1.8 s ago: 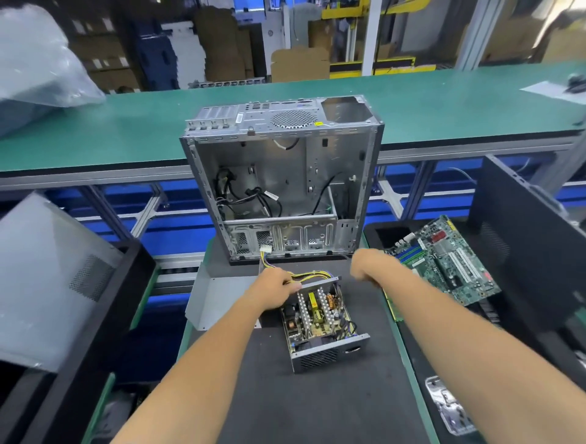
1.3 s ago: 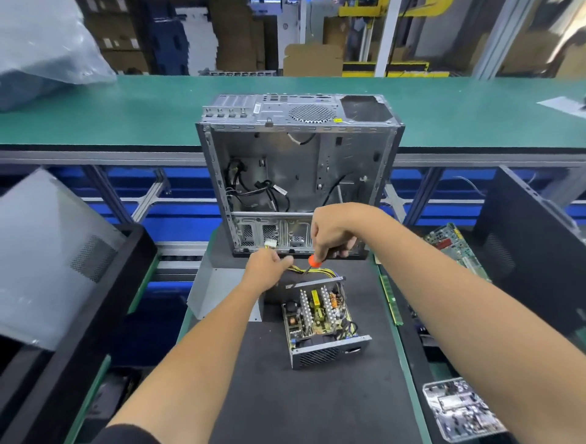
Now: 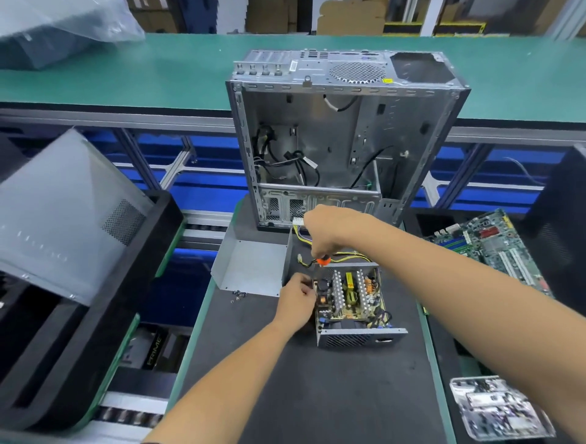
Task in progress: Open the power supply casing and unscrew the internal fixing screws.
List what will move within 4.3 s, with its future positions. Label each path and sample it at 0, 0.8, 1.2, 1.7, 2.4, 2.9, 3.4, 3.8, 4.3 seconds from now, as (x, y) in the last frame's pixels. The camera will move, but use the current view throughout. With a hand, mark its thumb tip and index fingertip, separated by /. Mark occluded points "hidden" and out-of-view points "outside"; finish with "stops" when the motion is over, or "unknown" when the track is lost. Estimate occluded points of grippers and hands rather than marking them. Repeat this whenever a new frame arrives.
right hand: (317, 253)/(324, 244) (324, 248)/(331, 238) (323, 248)/(330, 237) (317, 249)/(323, 237) (327, 247)/(327, 247) (312, 237)/(326, 242) (311, 247)/(331, 240) (308, 244)/(320, 240) (321, 246)/(314, 242)

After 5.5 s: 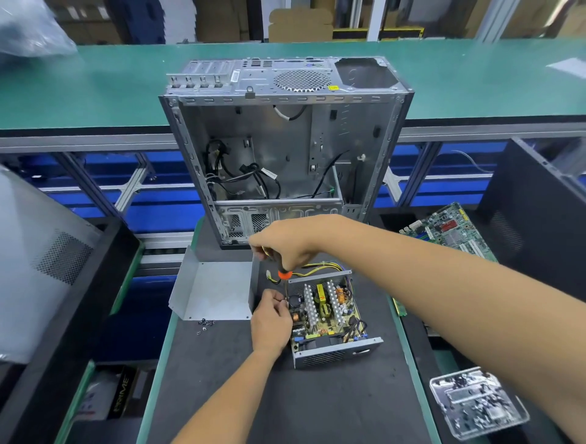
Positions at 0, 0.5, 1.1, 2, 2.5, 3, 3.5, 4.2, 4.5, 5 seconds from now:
orange and black screwdriver: (285, 274) (286, 273) (286, 273) (284, 275) (286, 274) (287, 274) (284, 275) (292, 270) (295, 270) (280, 292)
left hand: (282, 302)/(282, 301) (282, 301)/(284, 296) (282, 302)/(283, 304) (281, 302)/(289, 300) (282, 304)/(287, 308) (279, 303)/(284, 305) (277, 299)/(280, 302) (278, 309)/(285, 303) (290, 310)/(286, 306) (264, 335)/(262, 333)
right hand: (285, 260)/(268, 256) (283, 259)/(270, 254) (271, 249)/(278, 248) (271, 253)/(274, 250) (287, 257)/(279, 255) (269, 251)/(289, 254) (275, 257)/(283, 256) (285, 253)/(284, 252) (295, 246)/(293, 249) (281, 276)/(281, 260)

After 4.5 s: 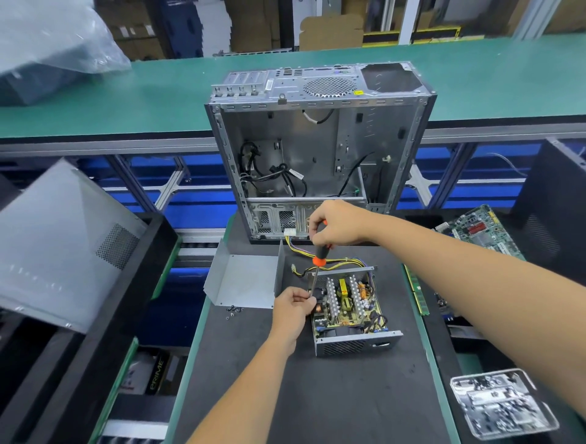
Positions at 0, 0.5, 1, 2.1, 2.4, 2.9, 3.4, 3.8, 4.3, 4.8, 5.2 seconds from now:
orange and black screwdriver: (319, 261) (304, 279) (297, 278) (319, 305) (320, 308) (318, 308) (312, 307) (314, 308) (318, 308) (317, 315) (320, 310)
open power supply unit with cables: (350, 310) (350, 310) (350, 310) (350, 314) (351, 317) (350, 317) (350, 317) (350, 317) (351, 323) (352, 321) (351, 318)
left hand: (313, 301)/(309, 297) (288, 321)/(286, 318) (240, 310)/(247, 315) (313, 333)/(314, 332) (317, 335)/(316, 336) (315, 335)/(317, 336) (309, 331)/(313, 332) (315, 334)/(317, 335) stops
right hand: (319, 239)/(317, 242) (305, 265)/(306, 250) (297, 263)/(303, 248) (312, 296)/(325, 283) (310, 298)/(320, 284) (312, 300)/(322, 286) (310, 300)/(321, 286) (312, 299)/(321, 287) (314, 301)/(325, 293) (302, 297)/(312, 293) (306, 291)/(318, 285)

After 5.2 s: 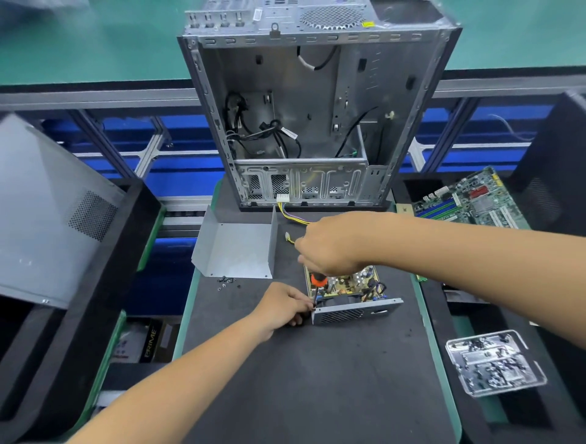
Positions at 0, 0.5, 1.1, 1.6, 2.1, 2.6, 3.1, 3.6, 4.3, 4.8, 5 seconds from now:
open power supply unit with cables: (349, 287) (348, 287) (348, 289) (349, 286) (348, 287) (349, 288) (348, 287) (349, 284) (348, 285) (350, 308) (349, 291)
left hand: (308, 306)/(312, 308) (306, 308)/(311, 308) (308, 307)/(311, 307) (307, 306)/(311, 308) (304, 305)/(310, 309) (308, 315)/(309, 308) (304, 308)/(310, 307) (302, 306)/(307, 306) (309, 305)/(308, 301) (306, 304)/(298, 307) (309, 302)/(306, 301)
right hand: (303, 260)/(316, 254) (307, 269)/(302, 264) (295, 263)/(305, 256) (308, 269)/(300, 268) (317, 270)/(303, 268) (318, 262)/(312, 268) (324, 264)/(321, 264) (324, 262)/(319, 264) (325, 260)/(320, 262) (304, 291)/(307, 286) (300, 278)/(305, 272)

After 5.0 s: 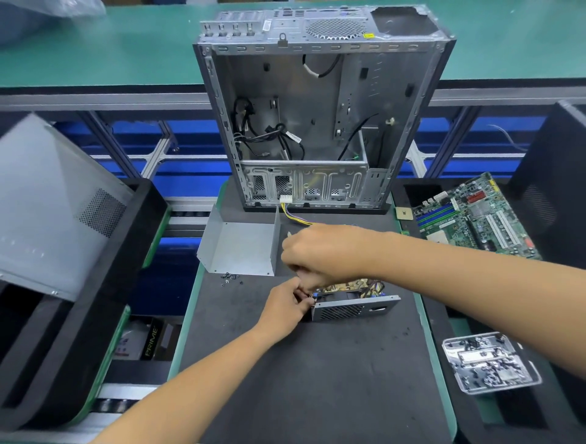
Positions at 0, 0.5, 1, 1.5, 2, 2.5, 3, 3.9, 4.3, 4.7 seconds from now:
orange and black screwdriver: (320, 263) (318, 259) (337, 219) (399, 197) (415, 245) (414, 256) (399, 259) (377, 228) stops
open power supply unit with cables: (349, 289) (348, 282) (352, 276) (347, 276) (348, 279) (335, 275) (340, 278) (334, 287) stops
left hand: (310, 299)/(307, 298) (305, 296)/(309, 295) (311, 242)/(322, 235) (367, 227)/(360, 229) (373, 231)/(367, 229) (350, 221)/(362, 225) (347, 239)/(343, 237) (343, 255)/(355, 245) stops
right hand: (302, 271)/(307, 266) (320, 255)/(321, 254) (329, 196)/(339, 194) (402, 173)/(410, 174) (396, 224)/(412, 217) (397, 235)/(414, 232) (380, 237)/(393, 234) (375, 211)/(387, 212) (376, 212)/(389, 211) (373, 211)/(379, 211)

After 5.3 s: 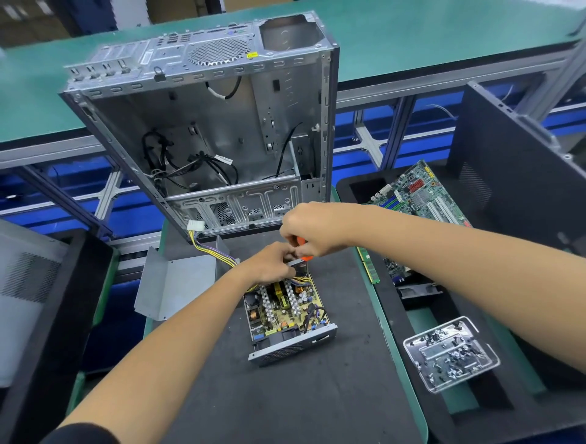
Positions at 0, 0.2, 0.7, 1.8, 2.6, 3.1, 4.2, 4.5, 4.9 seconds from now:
left hand: (290, 272)/(297, 264) (290, 273)/(299, 265) (289, 273)/(293, 268) (296, 274)/(296, 280) stops
right hand: (296, 249)/(300, 244) (285, 236)/(307, 237) (298, 249)/(291, 247) (310, 243)/(324, 243) stops

